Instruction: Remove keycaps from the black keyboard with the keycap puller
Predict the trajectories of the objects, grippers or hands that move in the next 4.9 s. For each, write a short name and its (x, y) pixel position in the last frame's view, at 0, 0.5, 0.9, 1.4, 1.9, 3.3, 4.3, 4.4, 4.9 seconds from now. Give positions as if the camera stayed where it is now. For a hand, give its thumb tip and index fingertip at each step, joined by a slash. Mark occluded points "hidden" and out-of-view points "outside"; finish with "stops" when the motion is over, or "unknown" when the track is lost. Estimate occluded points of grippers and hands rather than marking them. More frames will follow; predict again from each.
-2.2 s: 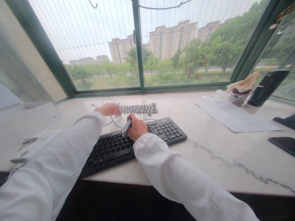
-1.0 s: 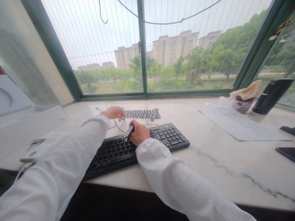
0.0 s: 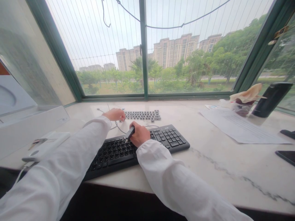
dark gray keycap puller: (130, 133) (131, 130) (138, 119) (137, 121) (118, 132) (110, 136) (103, 139) stops
left hand: (124, 120)/(124, 120) (124, 115)/(123, 115) (112, 135)/(112, 135) (102, 172)/(103, 162) (98, 170)/(100, 165) (98, 175)/(100, 164) (97, 173)/(99, 165) (97, 172)/(99, 165) (95, 167)/(100, 164)
right hand: (131, 133)/(131, 130) (133, 130)/(133, 127) (129, 122)/(129, 126) (124, 127)/(126, 135) (102, 144)/(113, 148) (102, 150)/(106, 158) (99, 154)/(102, 160) (98, 154)/(102, 159) (100, 153)/(102, 159)

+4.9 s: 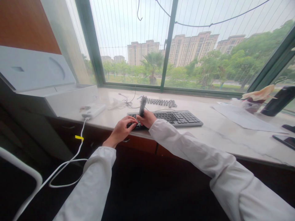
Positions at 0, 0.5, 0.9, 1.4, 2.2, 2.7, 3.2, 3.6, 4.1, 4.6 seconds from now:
dark gray keycap puller: (142, 107) (140, 106) (142, 107) (140, 106) (138, 107) (138, 107) (136, 111) stops
right hand: (138, 117)/(139, 121) (136, 116)/(139, 119) (136, 114)/(141, 120) (137, 115)/(138, 119) (135, 116)/(136, 119) (136, 116)/(136, 119) (132, 118)/(133, 118) stops

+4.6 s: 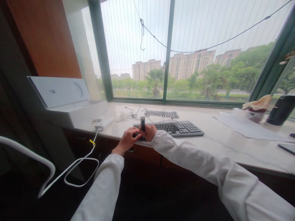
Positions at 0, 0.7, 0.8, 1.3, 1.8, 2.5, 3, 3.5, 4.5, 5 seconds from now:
dark gray keycap puller: (143, 124) (144, 120) (143, 122) (143, 121) (143, 121) (144, 125) (148, 117) (153, 119) (163, 122) (158, 127)
small black keycap: hidden hidden hidden hidden hidden hidden (131, 132) (128, 132) (131, 126) (147, 110)
left hand: (142, 135)/(142, 134) (143, 134)/(142, 135) (143, 134)/(142, 135) (143, 134)/(142, 135) (143, 134)/(142, 135) (140, 134)/(141, 135) (139, 129)/(140, 129) (136, 127)/(135, 126) (138, 123)/(137, 124) (150, 112)/(149, 111)
right hand: (139, 129)/(140, 128) (140, 127)/(141, 127) (140, 127)/(141, 127) (140, 127)/(141, 126) (139, 127)/(140, 126) (139, 127)/(140, 126) (141, 122)/(142, 121) unknown

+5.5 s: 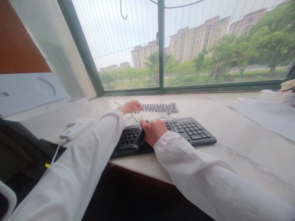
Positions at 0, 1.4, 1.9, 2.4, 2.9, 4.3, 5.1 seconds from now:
dark gray keycap puller: (140, 138) (140, 137) (141, 129) (146, 124) (146, 121) (125, 122) (123, 123)
left hand: (141, 110)/(141, 109) (141, 112)/(141, 110) (144, 101)/(137, 105) (119, 139)/(119, 136) (120, 149)/(122, 143) (119, 149)/(121, 147) (119, 149)/(121, 146)
right hand: (142, 130)/(144, 128) (146, 131)/(145, 129) (138, 124)/(145, 122) (133, 122)/(139, 123) (130, 127)/(135, 127) (120, 136)/(124, 141) (117, 137)/(123, 143)

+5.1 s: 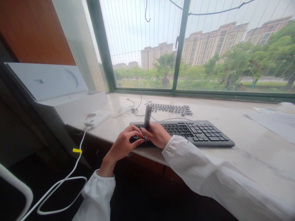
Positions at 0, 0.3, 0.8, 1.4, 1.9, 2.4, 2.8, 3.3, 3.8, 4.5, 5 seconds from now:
right hand: (142, 130)/(146, 136) (142, 130)/(146, 136) (142, 131)/(146, 137) (139, 132)/(142, 133) (142, 130)/(145, 136) (140, 133)/(143, 134) (145, 140)/(146, 134) (144, 141)/(146, 135) (143, 140)/(145, 134) (141, 136)/(145, 134) (140, 132)/(144, 132)

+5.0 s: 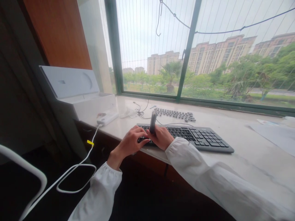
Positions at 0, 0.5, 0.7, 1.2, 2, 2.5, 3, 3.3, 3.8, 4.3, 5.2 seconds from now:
dark gray keycap puller: (153, 123) (150, 126) (152, 126) (160, 117) (155, 119) (155, 120) (150, 119) (151, 120) (154, 121) (155, 121) (153, 119)
right hand: (147, 131)/(150, 131) (147, 135)/(149, 132) (148, 132)/(150, 131) (154, 125)/(158, 130) (149, 130)/(153, 135) (149, 130)/(152, 135) (146, 131)/(149, 132) (146, 132)/(151, 133) (149, 138)/(150, 133) (149, 138)/(149, 133) (146, 130)/(149, 133)

